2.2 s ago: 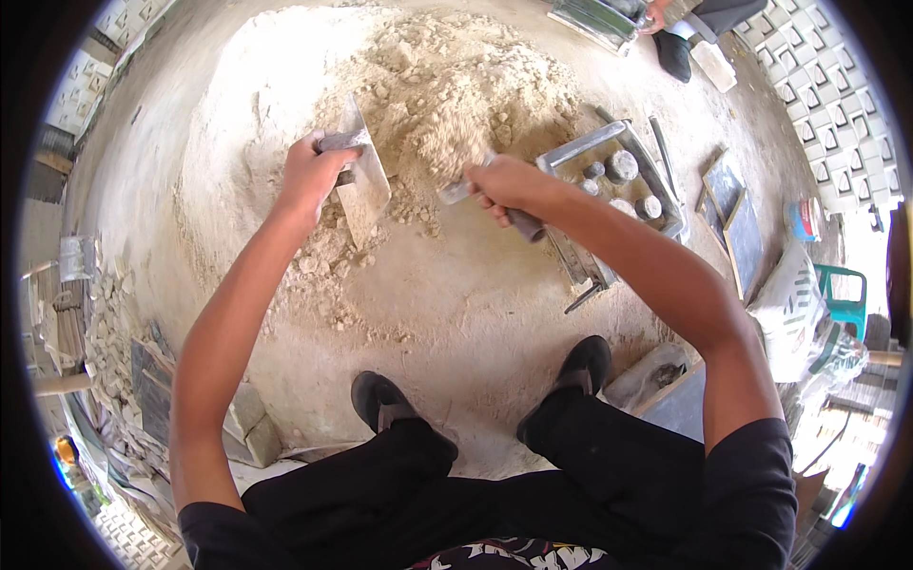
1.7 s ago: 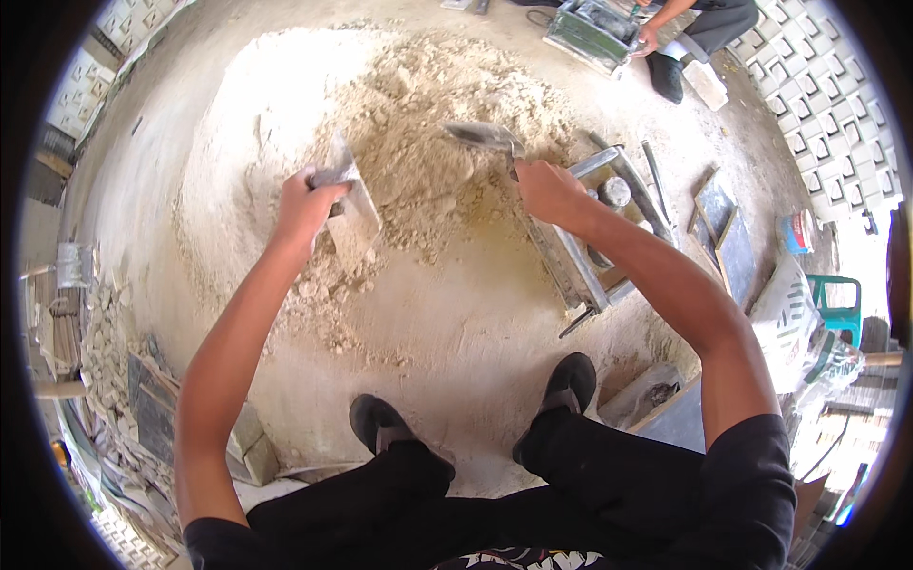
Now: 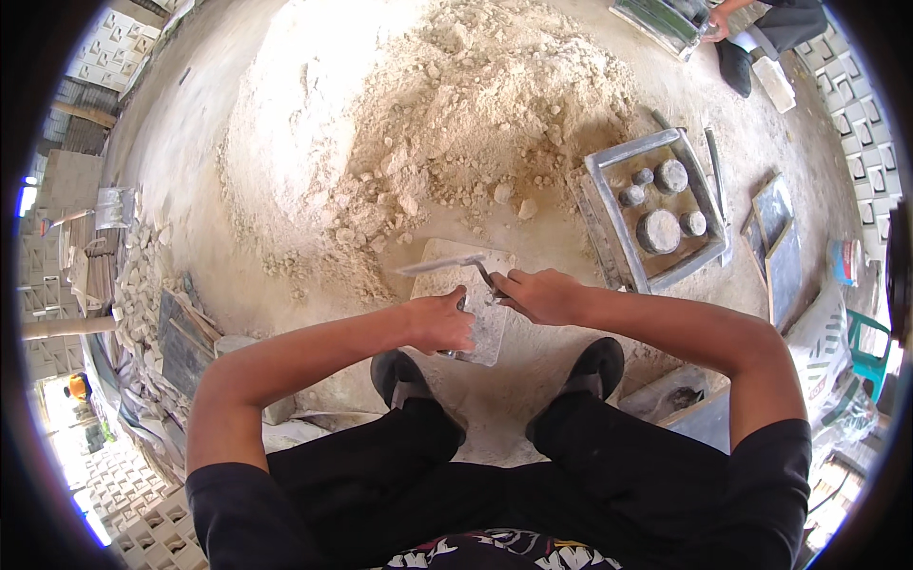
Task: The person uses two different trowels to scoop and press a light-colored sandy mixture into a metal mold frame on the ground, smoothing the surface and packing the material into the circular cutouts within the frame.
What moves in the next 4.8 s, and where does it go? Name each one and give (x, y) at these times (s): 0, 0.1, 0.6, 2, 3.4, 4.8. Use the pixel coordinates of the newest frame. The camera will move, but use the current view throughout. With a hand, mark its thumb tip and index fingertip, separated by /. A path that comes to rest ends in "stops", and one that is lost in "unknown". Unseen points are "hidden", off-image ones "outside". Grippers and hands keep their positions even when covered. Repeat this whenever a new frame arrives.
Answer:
square-bladed scoop trowel with dark handle: (454, 264) (473, 227) (550, 233) (547, 178) (524, 184) (682, 196)
flat rectangular float trowel: (468, 302) (467, 300) (443, 270) stops
left hand: (438, 340)/(455, 342) (437, 340)/(451, 343) (419, 312)/(423, 314) (443, 223)/(452, 206) (430, 224)/(437, 207) (419, 233)/(425, 212)
right hand: (508, 295)/(504, 267) (507, 277)/(506, 253) (561, 261)/(567, 282) (565, 206)/(568, 227) (535, 218)/(543, 219) (706, 217)/(703, 237)

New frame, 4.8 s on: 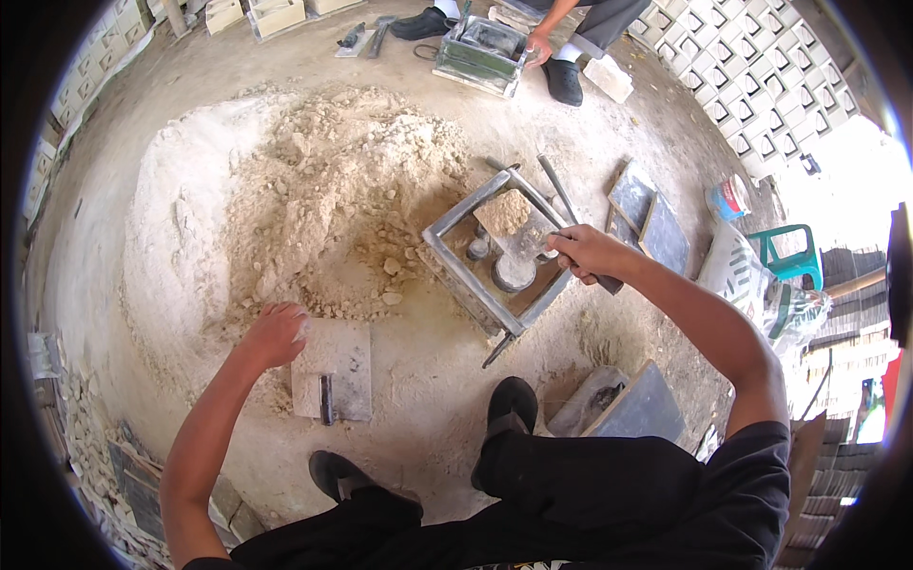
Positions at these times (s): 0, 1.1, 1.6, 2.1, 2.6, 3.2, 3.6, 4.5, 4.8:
square-bladed scoop trowel with dark handle: (522, 231) (516, 257) (506, 256) (530, 222) (494, 237) (513, 208) (475, 253) (386, 301) (386, 293)
left hand: (305, 343)/(305, 323) (338, 327)/(344, 307) (312, 483)/(309, 460) (386, 539)/(375, 517) (450, 520)/(437, 498) (433, 543)/(420, 522) (409, 447)/(392, 428) (379, 378)/(372, 375) (340, 235)/(321, 239)
right hand: (550, 240)/(556, 258) (541, 280)/(550, 289) (524, 277)/(532, 284) (539, 236)/(548, 259) (507, 247)/(533, 266) (524, 215)/(556, 233) (508, 296)/(517, 324) (400, 317)/(421, 330) (392, 318)/(407, 328)

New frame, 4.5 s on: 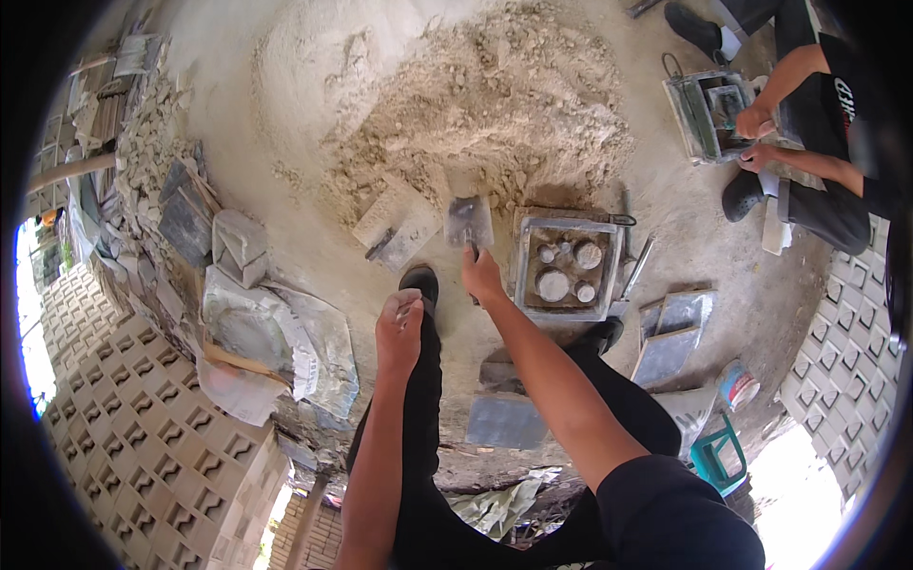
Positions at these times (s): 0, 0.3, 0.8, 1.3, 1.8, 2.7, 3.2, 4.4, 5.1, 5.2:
square-bladed scoop trowel with dark handle: (468, 225) (473, 216) (465, 219) (564, 286) (563, 288) (470, 230) (472, 198) (584, 277) (576, 292) (576, 292)
left hand: (420, 304)/(419, 294) (458, 231)/(447, 215) (483, 263)/(462, 234) (602, 343)/(588, 301) (578, 329)/(565, 291) (454, 310)/(426, 270) (462, 293)/(436, 255) (567, 313)/(539, 260) (540, 296)/(515, 251) (536, 297)/(512, 253)
right hand: (467, 245)/(473, 259) (462, 238)/(467, 246) (464, 259)/(472, 257) (593, 315)/(600, 309) (579, 299)/(604, 303) (464, 240)/(468, 253) (466, 212)/(471, 215) (613, 301)/(627, 298) (600, 312)/(614, 301) (601, 311)/(615, 298)

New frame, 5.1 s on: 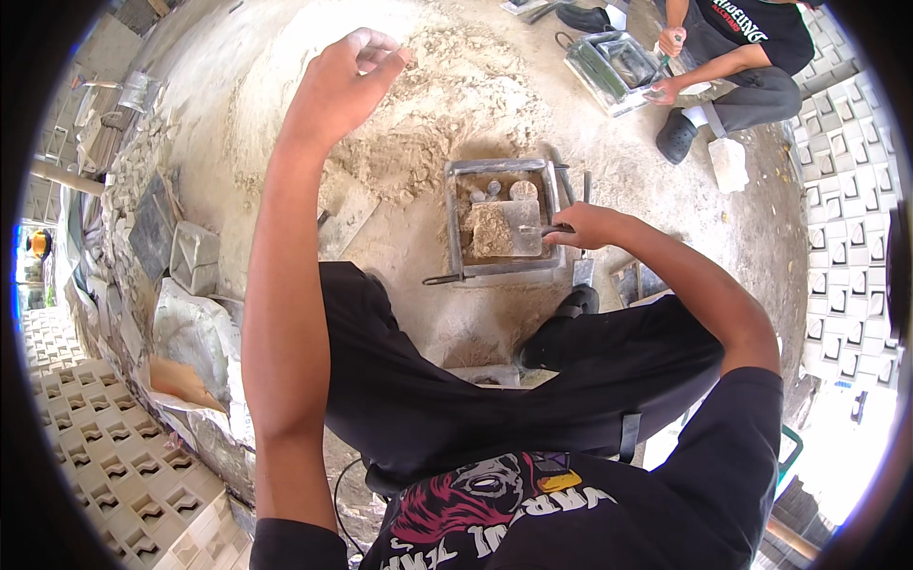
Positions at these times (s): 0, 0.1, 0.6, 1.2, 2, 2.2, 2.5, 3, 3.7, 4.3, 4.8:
square-bladed scoop trowel with dark handle: (516, 229) (516, 230) (536, 228) (511, 233) (536, 225) (518, 220) (456, 149) (411, 191) (422, 155) (522, 231) (499, 181)
left hand: (405, 53)/(390, 52) (401, 53)/(386, 51) (423, 51)/(402, 46) (410, 57)/(392, 53) (415, 63)/(395, 55) (414, 65)/(398, 62) (421, 92)/(410, 90) (382, 103)/(369, 102) (393, 93)/(380, 91) (417, 78)/(403, 76) (439, 78)/(424, 75)
right hand: (548, 242)/(564, 236) (550, 242)/(565, 234) (573, 243)/(590, 237) (547, 248)/(560, 236) (592, 241)/(596, 224) (582, 232)/(587, 217) (492, 183)/(503, 187) (401, 202)/(408, 218) (448, 190)/(457, 189) (579, 251)/(578, 235) (546, 221)/(548, 211)

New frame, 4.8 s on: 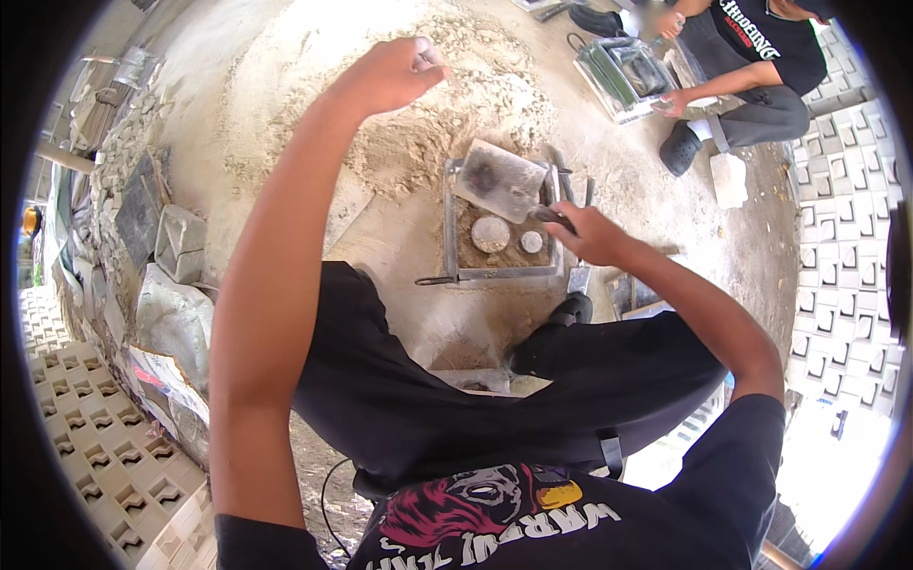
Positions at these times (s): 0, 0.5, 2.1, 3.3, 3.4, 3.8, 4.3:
square-bladed scoop trowel with dark handle: (504, 184) (406, 197) (558, 190) (423, 172) (403, 176) (425, 163) (414, 159)
left hand: (452, 72)/(434, 67) (385, 140)/(376, 137) (475, 88)/(457, 85) (419, 97)/(405, 97) (408, 105)/(396, 105) (383, 99)/(375, 98) (386, 91)/(378, 90)
right hand: (549, 229)/(551, 218) (397, 213)/(403, 218) (599, 214)/(592, 217) (399, 196)/(411, 206) (388, 201)/(404, 207) (404, 177)/(413, 186) (408, 188)/(420, 189)

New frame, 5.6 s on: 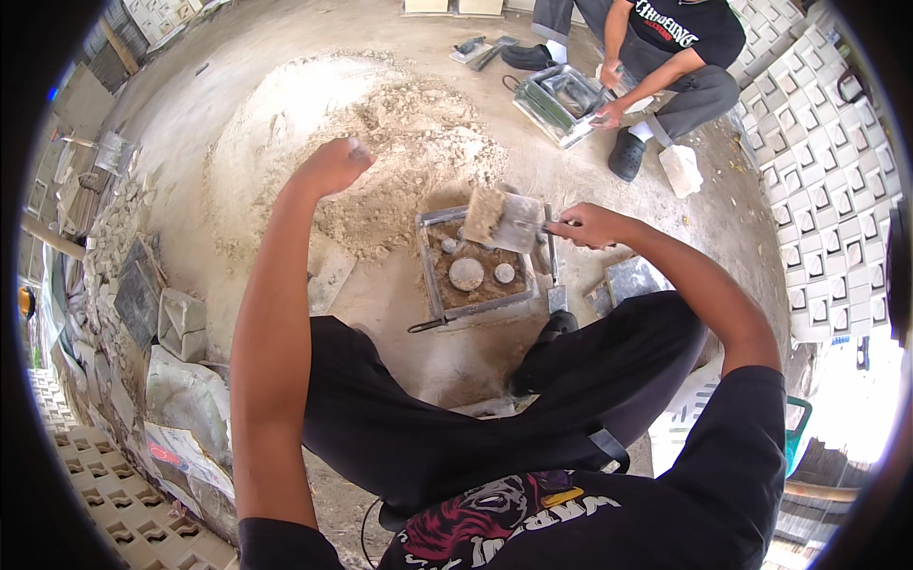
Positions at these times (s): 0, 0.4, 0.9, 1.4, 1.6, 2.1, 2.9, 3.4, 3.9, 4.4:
square-bladed scoop trowel with dark handle: (512, 222) (545, 242) (530, 225) (402, 213) (384, 242) (380, 227) (490, 225) (521, 238) (511, 218) (454, 124)
left hand: (371, 158)/(365, 158) (388, 157)/(380, 156) (380, 170)/(371, 170) (360, 165)/(352, 164) (351, 145)/(344, 143) (315, 155)/(308, 156) (369, 150)/(361, 151) (390, 166)/(379, 167) (398, 179)/(388, 177) (394, 188)/(384, 182)
right hand: (550, 228)/(574, 241) (566, 249)/(592, 250) (544, 242)/(559, 239) (410, 231)/(425, 254) (383, 254)/(392, 266) (379, 245)/(388, 256) (532, 246)/(554, 245) (556, 255)/(576, 246) (556, 237)/(571, 224) (460, 159)/(467, 165)

